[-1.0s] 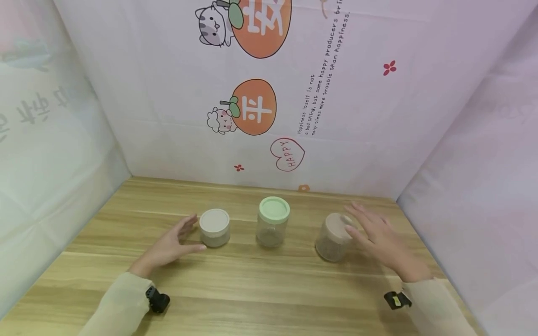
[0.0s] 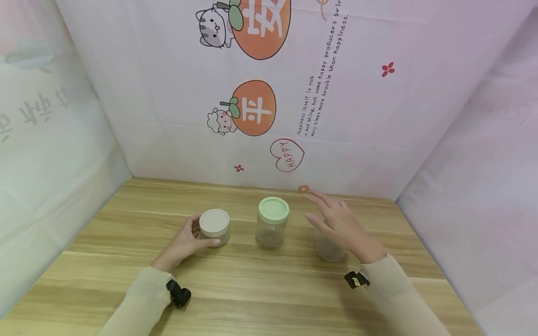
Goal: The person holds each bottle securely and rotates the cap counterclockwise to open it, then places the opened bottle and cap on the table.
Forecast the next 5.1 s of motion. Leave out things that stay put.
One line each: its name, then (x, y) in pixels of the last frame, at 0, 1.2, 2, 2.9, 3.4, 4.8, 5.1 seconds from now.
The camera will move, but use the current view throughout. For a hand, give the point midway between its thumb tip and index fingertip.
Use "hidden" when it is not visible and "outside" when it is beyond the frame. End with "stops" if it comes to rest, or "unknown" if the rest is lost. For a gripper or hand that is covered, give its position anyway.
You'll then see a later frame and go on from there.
right hand: (311, 205) (231, 214) (215, 220) (213, 219) (213, 220) (213, 219) (214, 215)

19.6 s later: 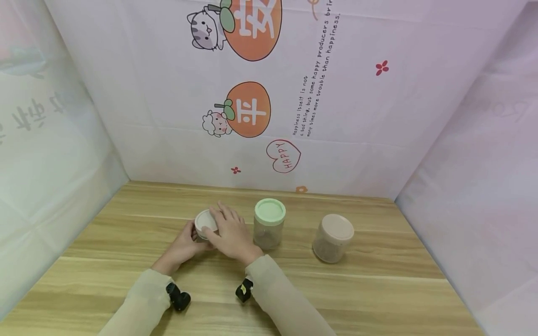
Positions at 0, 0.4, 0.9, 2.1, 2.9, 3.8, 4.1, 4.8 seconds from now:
off-white lid of the short jar: (209, 221) (209, 221) (209, 221) (203, 228) (206, 245) (207, 269) (204, 272) (201, 273)
right hand: (212, 217) (207, 219) (208, 217) (203, 223) (206, 241) (213, 268) (211, 272) (211, 273)

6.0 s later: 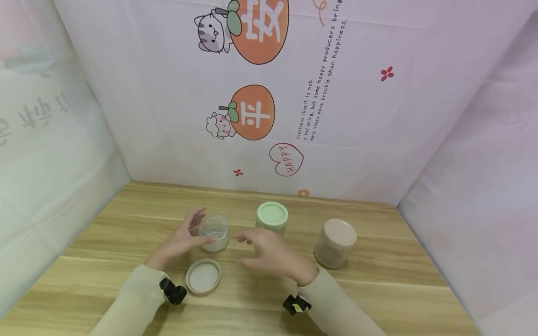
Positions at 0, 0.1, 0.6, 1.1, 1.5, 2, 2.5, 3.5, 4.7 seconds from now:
left hand: (215, 222) (216, 219) (237, 211) (262, 218) (274, 221) stops
right hand: (241, 250) (243, 246) (262, 228) (273, 217) (275, 209) (273, 212) stops

